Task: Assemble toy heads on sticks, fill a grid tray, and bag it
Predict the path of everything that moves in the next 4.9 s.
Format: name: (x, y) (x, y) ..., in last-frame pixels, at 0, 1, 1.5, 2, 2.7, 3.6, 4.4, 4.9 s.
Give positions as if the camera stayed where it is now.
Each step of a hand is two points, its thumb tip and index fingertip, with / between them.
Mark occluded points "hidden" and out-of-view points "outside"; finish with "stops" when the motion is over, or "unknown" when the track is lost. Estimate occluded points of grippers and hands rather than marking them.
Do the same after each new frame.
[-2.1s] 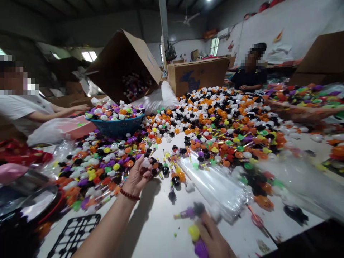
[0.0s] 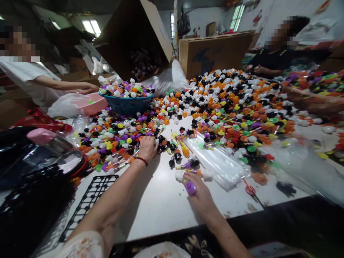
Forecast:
toy stick with round purple end: (191, 188) (188, 176) (180, 175) (183, 175) (189, 180) (191, 178) (205, 170) (193, 184)
toy stick with white end: (180, 176) (182, 170) (178, 166) (180, 167) (180, 175) (182, 177) (198, 163) (188, 175)
orange pumpkin head: hidden hidden hidden (166, 120) (166, 169) (173, 179) (183, 154) (183, 154)
left hand: (157, 143)/(156, 142) (170, 165)/(169, 170) (167, 125)/(167, 125) (172, 121)/(171, 122) (168, 156)/(168, 165) (173, 167)/(172, 177) (167, 152)/(169, 162) (171, 148)/(169, 152)
right hand: (189, 185)/(183, 176) (177, 173)/(176, 173) (177, 170)/(178, 158) (177, 170)/(178, 159) (182, 176)/(177, 172) (178, 186)/(181, 194) (192, 169)/(192, 169) (191, 177)/(185, 170)

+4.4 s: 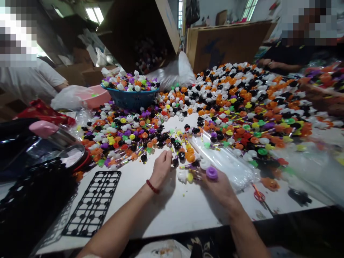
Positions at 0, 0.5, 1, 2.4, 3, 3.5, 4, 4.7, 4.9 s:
toy stick with round purple end: (212, 173) (198, 187) (205, 158) hidden hidden (165, 132) (173, 188) (180, 189) (184, 190)
toy stick with white end: (204, 165) (193, 177) (198, 153) hidden hidden (157, 130) (167, 183) stops
white toy head: hidden hidden hidden hidden hidden hidden hidden (150, 149) (151, 171)
left hand: (172, 151)/(172, 162) (175, 147)/(173, 150) (170, 145)/(171, 146) (163, 147)/(162, 144) (151, 141)/(142, 140) (112, 139)/(116, 140) (138, 166)/(140, 167) (156, 154)/(154, 154) (150, 162)/(153, 167)
right hand: (198, 172)/(197, 171) (196, 180)/(189, 171) (195, 157)/(197, 161) unknown

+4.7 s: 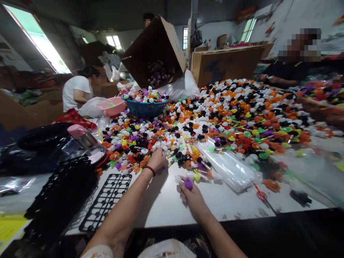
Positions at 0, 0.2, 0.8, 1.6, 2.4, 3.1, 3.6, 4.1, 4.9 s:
toy stick with round purple end: (189, 184) (193, 184) (196, 192) (193, 192) (193, 185) (204, 170) (179, 182) (193, 179) (190, 189)
toy stick with white end: (178, 179) (179, 179) (183, 186) (179, 191) (180, 192) hidden hidden hidden hidden
white toy head: (163, 149) (165, 164) (175, 184) (173, 187) (174, 189) (190, 167) (190, 167) (190, 167) hidden
toy stick with small purple figure: hidden hidden hidden hidden hidden hidden (175, 173) (183, 174) (181, 186)
white toy head: hidden hidden hidden hidden hidden hidden hidden (160, 148) (173, 185)
left hand: (167, 154)/(166, 155) (164, 158)/(165, 164) (174, 176)/(176, 185) (172, 178)/(173, 189) (173, 178)/(175, 188) (171, 170)/(168, 165) (164, 158)/(165, 157) (163, 149)/(162, 151) (173, 171)/(176, 181)
right hand: (181, 182)/(180, 177) (182, 181)/(181, 179) (185, 191)/(185, 186) (182, 193)/(183, 192) (182, 190)/(184, 191) (203, 168)/(199, 158) (180, 182)/(174, 168) (185, 178)/(184, 170) (183, 189)/(178, 185)

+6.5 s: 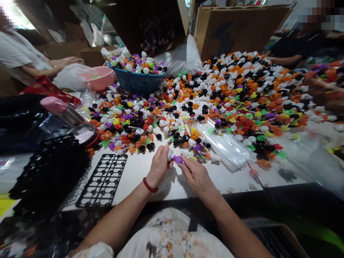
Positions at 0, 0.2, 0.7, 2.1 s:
toy stick with round purple end: (178, 160) (178, 161) (186, 154) hidden
white toy head: (170, 154) (171, 157) (179, 152) hidden
left hand: (169, 146)/(170, 154) (170, 147)/(171, 156) (167, 150)/(170, 156) (166, 124)/(162, 121)
right hand: (180, 164)/(176, 159) (180, 165)/(177, 164) (190, 157)/(185, 155) (184, 161)/(185, 151)

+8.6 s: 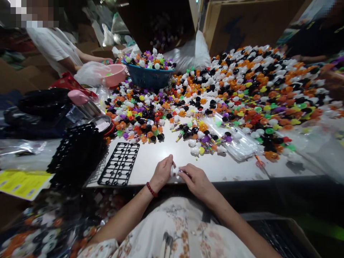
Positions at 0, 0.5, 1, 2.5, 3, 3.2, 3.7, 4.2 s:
toy stick with black end: (182, 172) (188, 155) hidden hidden hidden hidden hidden hidden
white ghost head: (175, 173) (180, 154) hidden hidden hidden hidden hidden hidden
black toy head: hidden (160, 135) (161, 139) (171, 154) hidden hidden hidden hidden
left hand: (172, 156)/(175, 168) (167, 141)/(168, 142) (165, 141)/(164, 137) (170, 148)/(170, 155) (153, 135)/(151, 132) (156, 138)/(157, 137) (157, 142)/(157, 136) (157, 138)/(158, 137)
right hand: (180, 173)/(177, 174) (189, 156)/(185, 153) (177, 135)/(175, 136) (174, 155)/(172, 157) (181, 138)/(179, 133) (164, 146)/(157, 137) (160, 144)/(158, 142) (165, 144)/(162, 142)

